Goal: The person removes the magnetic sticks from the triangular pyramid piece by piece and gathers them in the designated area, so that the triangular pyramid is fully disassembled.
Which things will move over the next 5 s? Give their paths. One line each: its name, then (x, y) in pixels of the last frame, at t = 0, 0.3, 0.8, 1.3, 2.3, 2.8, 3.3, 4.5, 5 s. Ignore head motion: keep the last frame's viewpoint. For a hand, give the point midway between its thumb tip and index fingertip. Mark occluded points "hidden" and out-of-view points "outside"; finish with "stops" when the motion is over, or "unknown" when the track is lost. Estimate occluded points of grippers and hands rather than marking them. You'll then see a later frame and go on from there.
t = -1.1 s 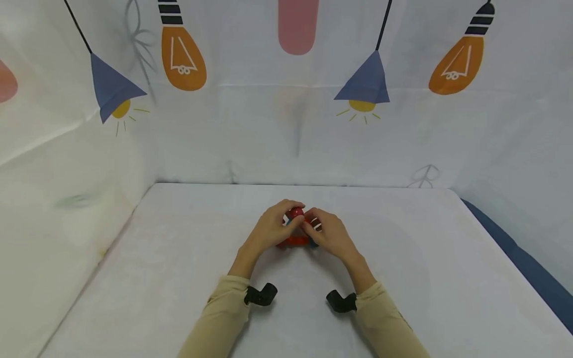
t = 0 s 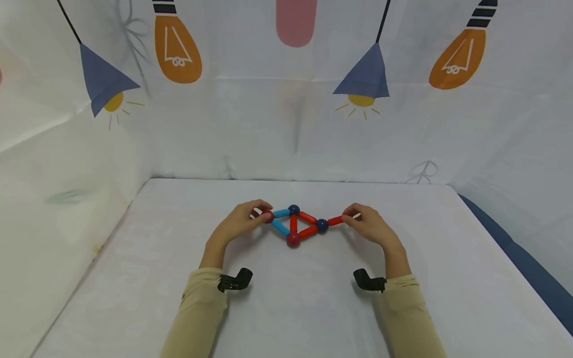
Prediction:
red magnetic ball: (268, 217) (270, 223) (270, 224) (278, 228) (289, 235) (288, 239) (288, 240) (288, 233) (286, 221)
red magnetic ball: (294, 240) (297, 241) (298, 242) (307, 246) (320, 254) (320, 253) hidden hidden hidden
dark blue magnetic ball: (294, 210) (296, 211) (298, 212) (305, 215) hidden hidden (320, 219) stops
dark blue magnetic ball: (321, 226) (325, 227) (327, 228) (334, 230) (348, 233) (353, 238) stops
light blue magnetic stick: (280, 228) (283, 232) (283, 233) (291, 237) (303, 244) stops
light blue magnetic stick: (281, 213) (283, 217) (284, 219) (291, 221) (303, 229) (307, 224) stops
red magnetic stick: (294, 224) (296, 225) (297, 226) (306, 229) hidden hidden hidden hidden hidden
red magnetic stick: (308, 233) (312, 233) (312, 235) (318, 240) hidden hidden hidden hidden hidden
red magnetic stick: (307, 218) (311, 218) (312, 220) (316, 221) hidden hidden (335, 227) stops
red magnetic stick: (337, 220) (340, 228) (343, 232) (349, 234) (363, 238) (369, 245) stops
left hand: (271, 215) (272, 222) (275, 226) (282, 230) (293, 239) (292, 242) (292, 243) (289, 235) (285, 222)
right hand: (345, 220) (350, 231) (348, 224) (316, 222) (302, 230) (306, 224) (301, 249) stops

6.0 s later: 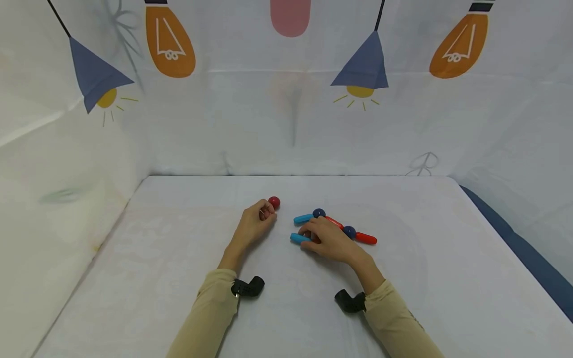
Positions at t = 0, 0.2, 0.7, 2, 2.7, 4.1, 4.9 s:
red magnetic ball: hidden hidden hidden (316, 238) (317, 238) (310, 249) (312, 255)
dark blue magnetic ball: (319, 214) (319, 214) (319, 214) (321, 209) (320, 210) (311, 213) (309, 221)
light blue magnetic stick: (300, 239) (299, 238) (299, 237) (299, 238) (263, 227) (252, 224) (252, 224)
left hand: (273, 215) (275, 217) (293, 227) (294, 240) (259, 229) (255, 214) (293, 228)
right hand: (301, 243) (300, 243) (300, 241) (310, 244) (310, 246) (305, 238) (318, 225)

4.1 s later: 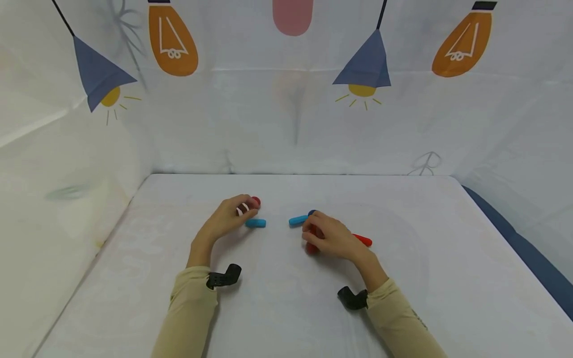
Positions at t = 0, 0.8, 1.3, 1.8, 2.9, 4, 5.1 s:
red magnetic ball: (312, 248) (313, 253) (313, 256) (314, 256) (316, 258) (315, 261) (312, 266)
dark blue magnetic ball: (312, 212) (311, 220) (307, 221) (306, 223) (307, 225) (304, 228) (296, 231)
light blue magnetic stick: (298, 220) (298, 225) (295, 228) (291, 230) (259, 228) (256, 230) (249, 229)
red magnetic stick: hidden (313, 236) (311, 238) (310, 238) (311, 241) (310, 243) (304, 248)
left hand: (257, 212) (294, 227) (297, 231) (293, 232) (260, 230) (256, 231) (299, 235)
right hand: (306, 237) (319, 224) (316, 227) (315, 228) (316, 229) (313, 232) (307, 236)

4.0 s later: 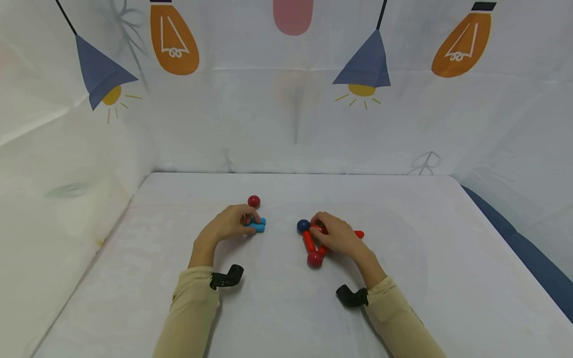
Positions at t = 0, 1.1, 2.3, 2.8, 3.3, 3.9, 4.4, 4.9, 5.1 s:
red magnetic ball: (314, 260) (311, 264) (304, 260) hidden hidden hidden (305, 248) stops
dark blue magnetic ball: (304, 227) (296, 229) (289, 224) (277, 201) (273, 203) (263, 207) stops
red magnetic stick: (309, 242) (303, 246) (294, 241) (290, 244) (294, 248) (297, 248) (288, 243) stops
red magnetic stick: (359, 234) (353, 234) (347, 233) (346, 228) (347, 231) (347, 231) (349, 233) stops
left hand: (256, 229) (298, 234) (292, 226) (281, 202) (276, 202) (296, 231) (291, 243) (288, 249) (288, 251)
right hand: (312, 231) (306, 235) (297, 244) (294, 250) (295, 256) (298, 254) stops

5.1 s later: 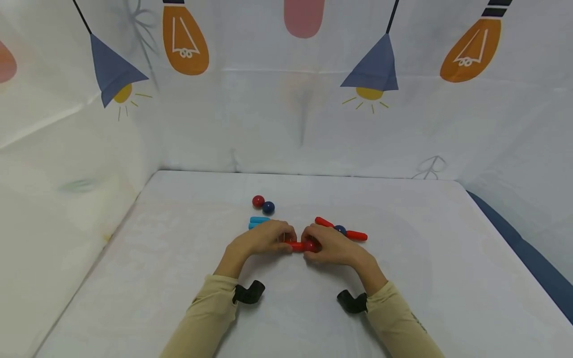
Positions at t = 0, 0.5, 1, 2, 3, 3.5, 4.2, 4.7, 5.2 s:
red magnetic ball: (310, 246) (310, 246) (310, 247) (304, 241) (297, 234) (287, 208) (281, 197) stops
red magnetic stick: (295, 247) (281, 247) (262, 235) stops
red magnetic stick: hidden hidden (323, 241) (318, 239) (313, 240) (313, 241) (308, 245) stops
red magnetic stick: (324, 223) (325, 223) (321, 218) (321, 218) (318, 219) (316, 220) (311, 223) (313, 225) (315, 228)
red magnetic stick: (357, 235) (358, 237) hidden hidden hidden hidden (355, 244) (348, 236) (342, 229)
left hand: (293, 252) (277, 250) (259, 238) (305, 244) (301, 238) (290, 210) (283, 197) (281, 197) (309, 222)
right hand: (305, 254) (305, 255) (315, 246) (314, 244) (311, 244) (308, 246) (302, 251) (303, 244) (308, 255)

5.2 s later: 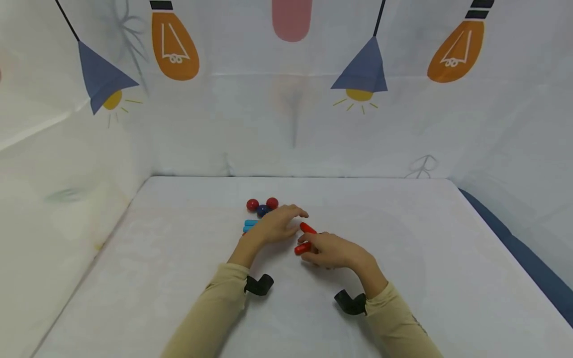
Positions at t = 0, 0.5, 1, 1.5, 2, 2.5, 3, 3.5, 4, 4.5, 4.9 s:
dark blue magnetic ball: hidden (317, 230) (311, 235) (310, 234) (307, 237) stops
red magnetic stick: (303, 249) (314, 250) (299, 241) (297, 243) (291, 248) (269, 243) (254, 242) (255, 243) (250, 243) (245, 242) (245, 242)
red magnetic stick: (308, 229) (302, 231) (297, 225) (296, 229) (294, 234) (292, 234) (292, 234) (292, 233) (292, 236) (293, 242) (293, 243)
red magnetic stick: (335, 230) (329, 223) (324, 232) (321, 233) (319, 235) stops
left hand: (303, 224) (300, 235) (298, 248) (294, 248) (290, 251) (264, 247) (249, 243) (247, 242) (285, 239) (294, 245) (294, 247)
right hand: (301, 256) (312, 260) (329, 246) (308, 239) (307, 241) stops

